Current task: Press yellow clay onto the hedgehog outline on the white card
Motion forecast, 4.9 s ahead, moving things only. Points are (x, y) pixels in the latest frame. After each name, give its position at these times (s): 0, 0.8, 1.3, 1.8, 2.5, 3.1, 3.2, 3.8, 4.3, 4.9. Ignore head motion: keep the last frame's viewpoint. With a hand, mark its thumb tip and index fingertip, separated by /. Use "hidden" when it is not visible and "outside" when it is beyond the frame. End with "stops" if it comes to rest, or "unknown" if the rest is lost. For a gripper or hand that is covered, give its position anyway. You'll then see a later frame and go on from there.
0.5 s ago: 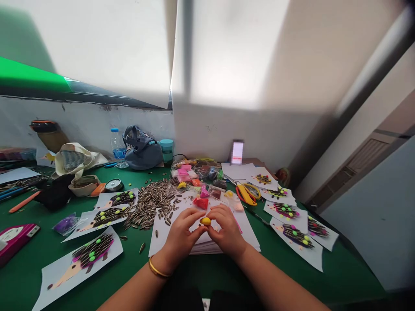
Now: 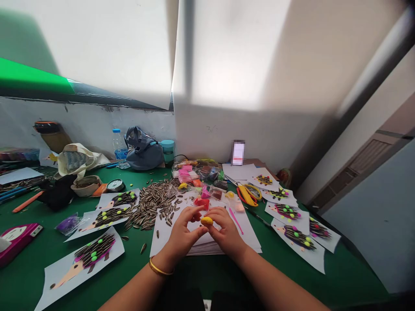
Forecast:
left hand: (208, 226)/(206, 209) (205, 223)/(205, 223) (206, 223)/(208, 222) (207, 225)/(208, 223) (205, 226)/(208, 217) (206, 229)/(209, 215) (207, 231)/(211, 218) (203, 225)/(207, 222) (205, 226)/(207, 222) (206, 227)/(209, 225)

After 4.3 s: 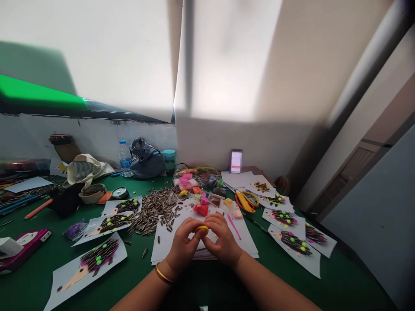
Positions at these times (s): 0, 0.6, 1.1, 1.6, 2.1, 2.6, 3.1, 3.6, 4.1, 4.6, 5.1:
left hand: (204, 230)/(206, 227) (205, 231)/(208, 229) (206, 232)/(210, 230) (211, 240)/(212, 223) (203, 228)/(205, 221) (203, 227)/(204, 230) (204, 229)/(205, 231) stops
right hand: (204, 235)/(200, 229) (204, 233)/(200, 228) (207, 235)/(202, 232) (209, 228)/(205, 228) (203, 235)/(201, 229) stops

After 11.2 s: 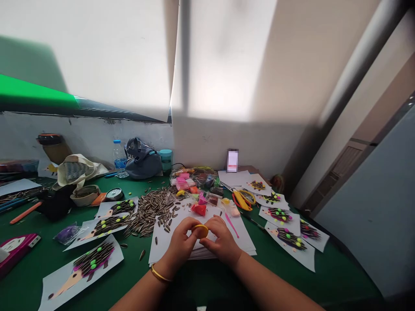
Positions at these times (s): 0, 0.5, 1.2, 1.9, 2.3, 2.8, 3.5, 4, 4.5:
right hand: (199, 239)/(201, 234) (201, 236)/(201, 236) (207, 229)/(203, 232) (209, 227)/(206, 230) (210, 227)/(206, 230) (207, 230)/(204, 230) (202, 234)/(202, 234) (203, 232)/(202, 234) (205, 233)/(201, 234)

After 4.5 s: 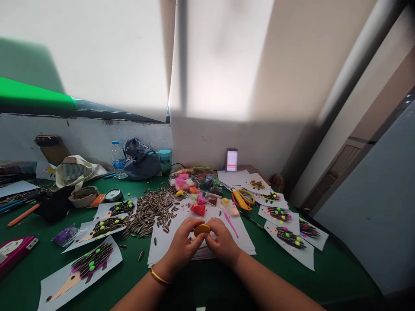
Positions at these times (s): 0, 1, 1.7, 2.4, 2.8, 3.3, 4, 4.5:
left hand: (204, 233)/(205, 225) (203, 230)/(201, 233) (201, 228)/(201, 231) (201, 228)/(199, 231) (205, 233)/(204, 228) (201, 228)/(200, 231) (200, 227)/(201, 229) (202, 229)/(205, 228)
right hand: (204, 233)/(201, 234) (205, 231)/(203, 235) (202, 234)/(202, 236) (201, 236)/(202, 237) (203, 232)/(204, 236) (202, 235)/(203, 238) (197, 247)/(201, 218) (198, 247)/(195, 224)

